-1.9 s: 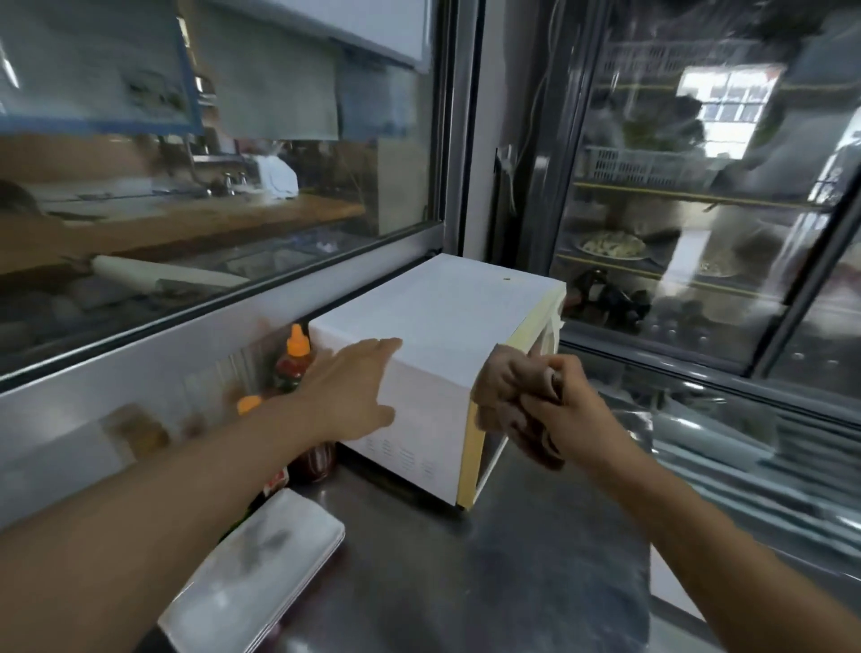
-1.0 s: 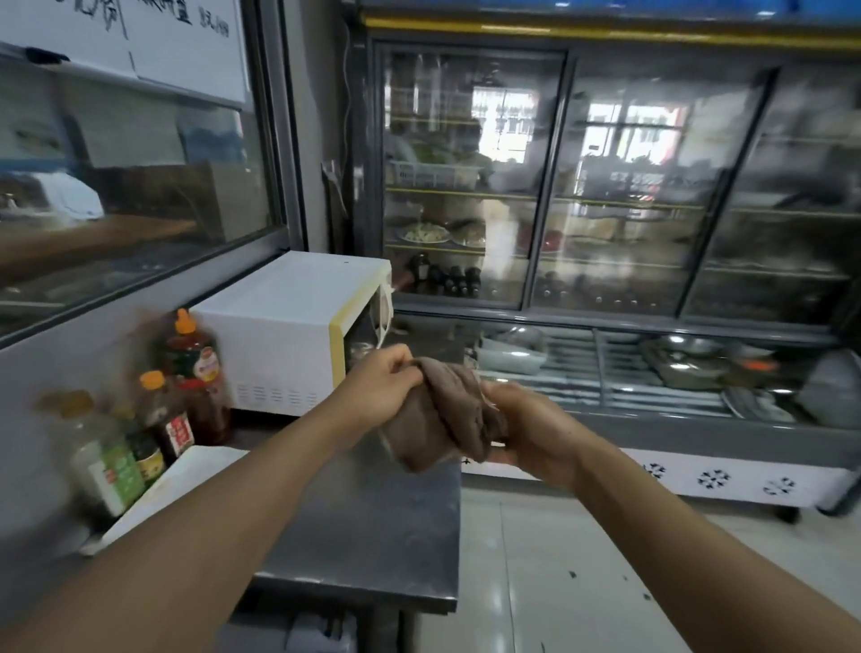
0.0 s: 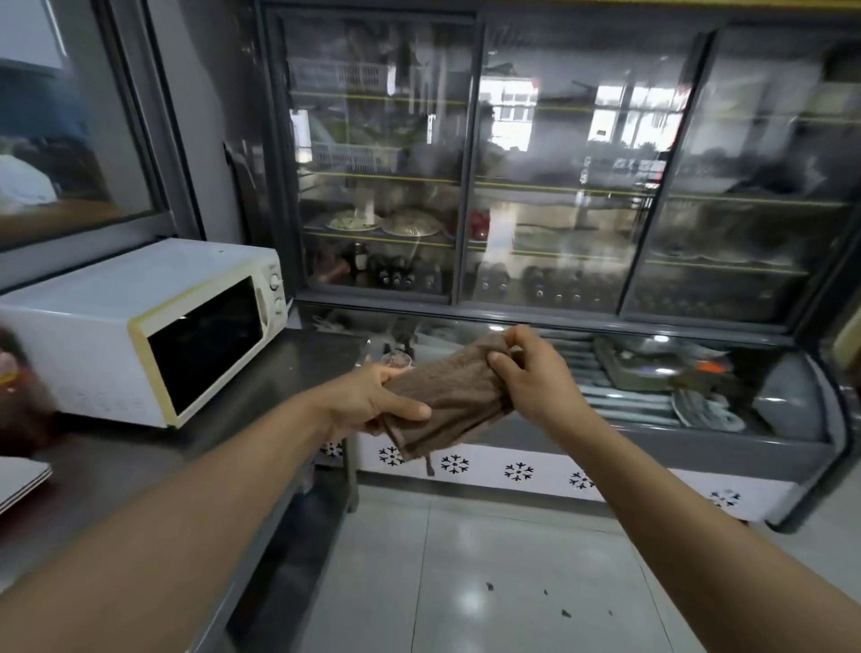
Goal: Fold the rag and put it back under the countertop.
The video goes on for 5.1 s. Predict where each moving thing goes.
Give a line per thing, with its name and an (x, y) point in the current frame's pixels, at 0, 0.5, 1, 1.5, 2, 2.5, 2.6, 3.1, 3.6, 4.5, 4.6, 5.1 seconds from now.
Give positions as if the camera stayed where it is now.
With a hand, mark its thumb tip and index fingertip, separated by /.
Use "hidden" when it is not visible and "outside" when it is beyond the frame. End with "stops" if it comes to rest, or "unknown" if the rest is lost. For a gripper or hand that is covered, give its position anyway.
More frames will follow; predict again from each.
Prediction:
brown cloth rag: (449, 399) (472, 342) (452, 318) (445, 339) (410, 394) (384, 434) (377, 447) (338, 490) (329, 500) (369, 423) stops
left hand: (433, 430)/(432, 400) (449, 340)/(443, 340) (433, 324)/(425, 309) (436, 350)/(424, 337) (403, 408)/(388, 402) (379, 451)/(366, 444) (371, 464)/(360, 457) (331, 504)/(319, 501) (334, 518)/(318, 514) (387, 430)/(365, 425) (392, 415)/(372, 411) (381, 328)/(360, 319)
right hand: (489, 347)/(490, 348) (500, 317)/(504, 322) (472, 310)/(471, 307) (458, 334)/(448, 326) (420, 387)/(408, 383) (394, 429)/(380, 425) (386, 440)/(373, 436) (346, 478)/(338, 475) (345, 496)/(328, 486) (395, 409)/(375, 407) (398, 398)/(377, 394) (399, 319)/(379, 312)

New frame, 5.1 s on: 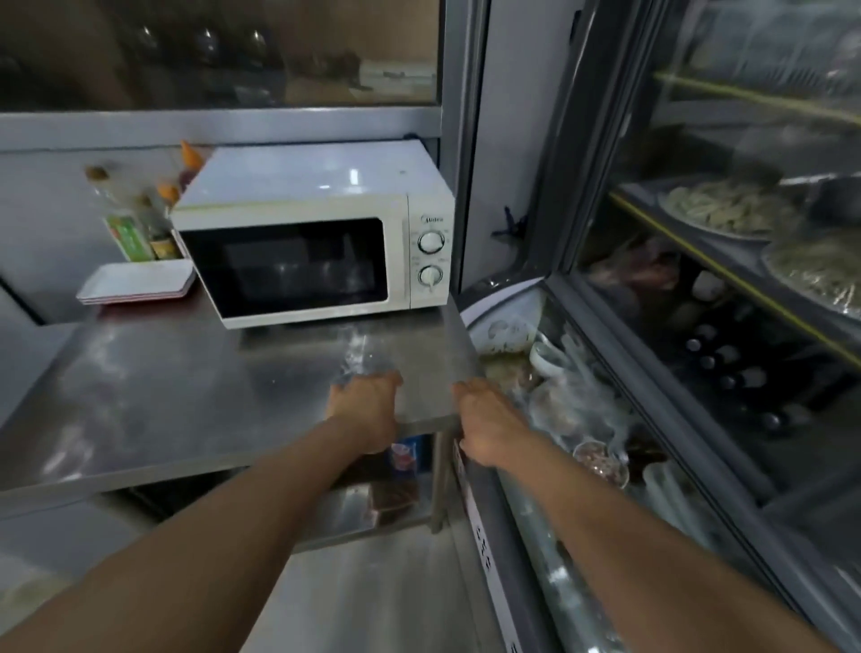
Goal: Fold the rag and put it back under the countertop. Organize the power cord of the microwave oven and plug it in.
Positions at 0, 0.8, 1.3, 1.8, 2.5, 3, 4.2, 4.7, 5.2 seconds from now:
black microwave power cord: (413, 136) (413, 136) (413, 136) (413, 136) (413, 136) (438, 141) (475, 101) (497, 79) (516, 58)
left hand: (397, 418)/(399, 374) (417, 256)/(415, 211) (408, 180)/(406, 145) (412, 154)/(408, 128) (417, 140)/(417, 130) (412, 133)/(418, 130) (446, 108)/(446, 111) (470, 90)/(470, 87) (476, 41)/(475, 49)
right hand: (466, 432)/(455, 390) (507, 272)/(502, 222) (480, 208)/(490, 163) (472, 186)/(481, 154) (438, 191)/(447, 178) (431, 196)/(429, 194) (473, 151)/(474, 151) (496, 115)/(501, 122) (515, 120)/(517, 128)

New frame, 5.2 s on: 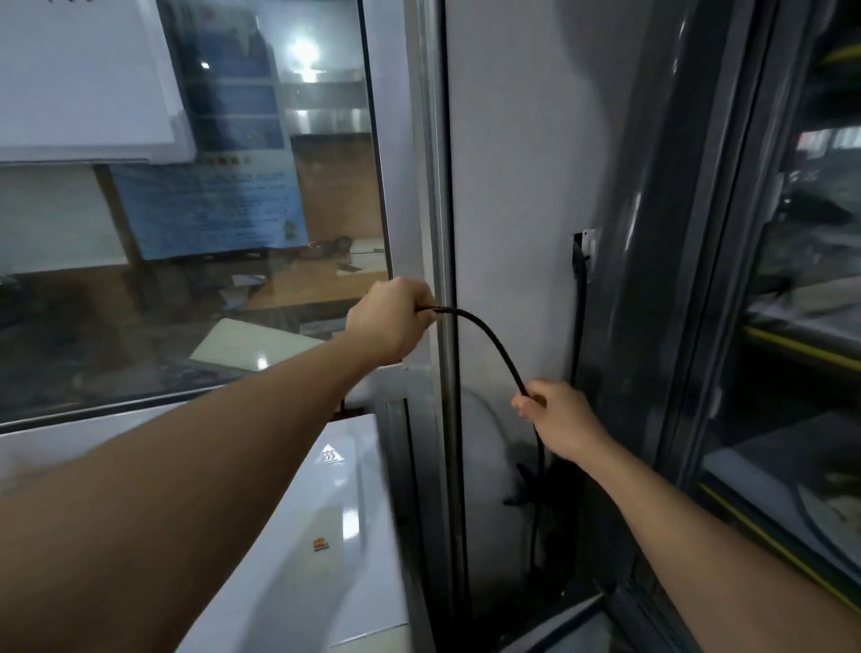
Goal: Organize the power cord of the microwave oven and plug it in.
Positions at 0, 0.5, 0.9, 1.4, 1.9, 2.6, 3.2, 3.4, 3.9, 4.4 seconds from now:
black microwave power cord: (506, 358) (519, 335) (550, 363) (633, 184) (588, 129) (602, 159) (532, 246) (485, 265) (469, 316) (432, 348)
left hand: (433, 308)/(433, 318) (470, 291)/(471, 298) (433, 282)/(436, 295) (502, 325)/(491, 279) (566, 394)/(563, 387) (457, 316)/(435, 287) (433, 312)/(438, 304) (429, 314)/(435, 307) (400, 344)/(404, 342) (391, 359)/(394, 357)
right hand: (517, 397)/(523, 413) (533, 356)/(540, 377) (587, 406)/(592, 432) (678, 211)/(677, 224) (630, 148)/(627, 159) (650, 183)/(633, 180) (553, 249)/(546, 232) (505, 255)/(496, 264) (486, 321)/(474, 310) (462, 349)/(451, 353)

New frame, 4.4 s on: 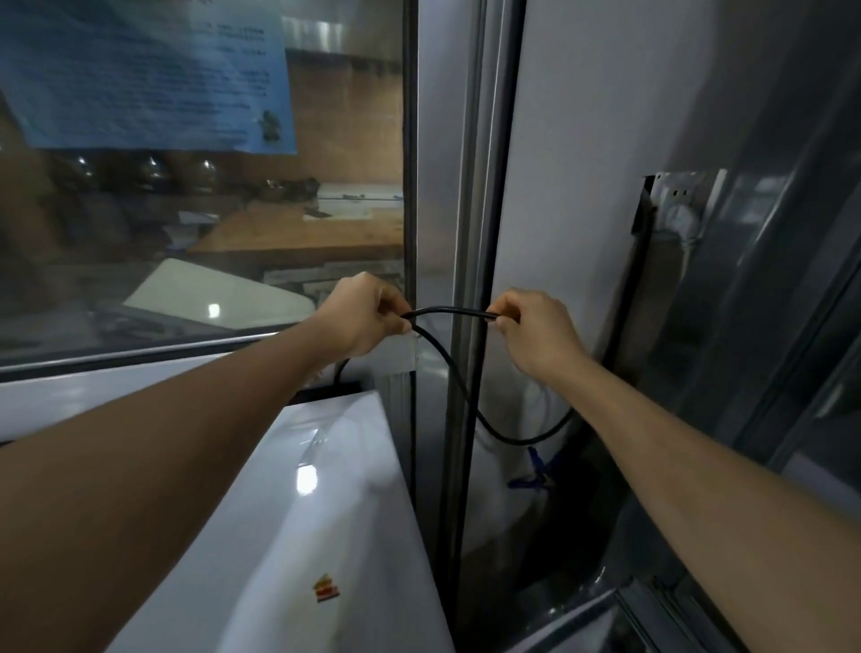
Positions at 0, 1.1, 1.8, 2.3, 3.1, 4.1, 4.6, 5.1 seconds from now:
black microwave power cord: (471, 312) (425, 333) (409, 370) (407, 389) (395, 390) stops
left hand: (408, 323)/(410, 321) (347, 355)/(345, 351) (339, 372)/(345, 356) (333, 377)/(338, 361) (315, 376)/(325, 359) (304, 391)/(298, 373) (285, 388)/(299, 383) (297, 394)/(310, 375)
right hand: (501, 316)/(486, 320) (440, 340)/(448, 356) (416, 401)/(420, 411) (421, 430)/(429, 452) (405, 456)/(397, 460) (399, 458)/(390, 443) (395, 459)/(390, 443) (401, 457)/(398, 455)

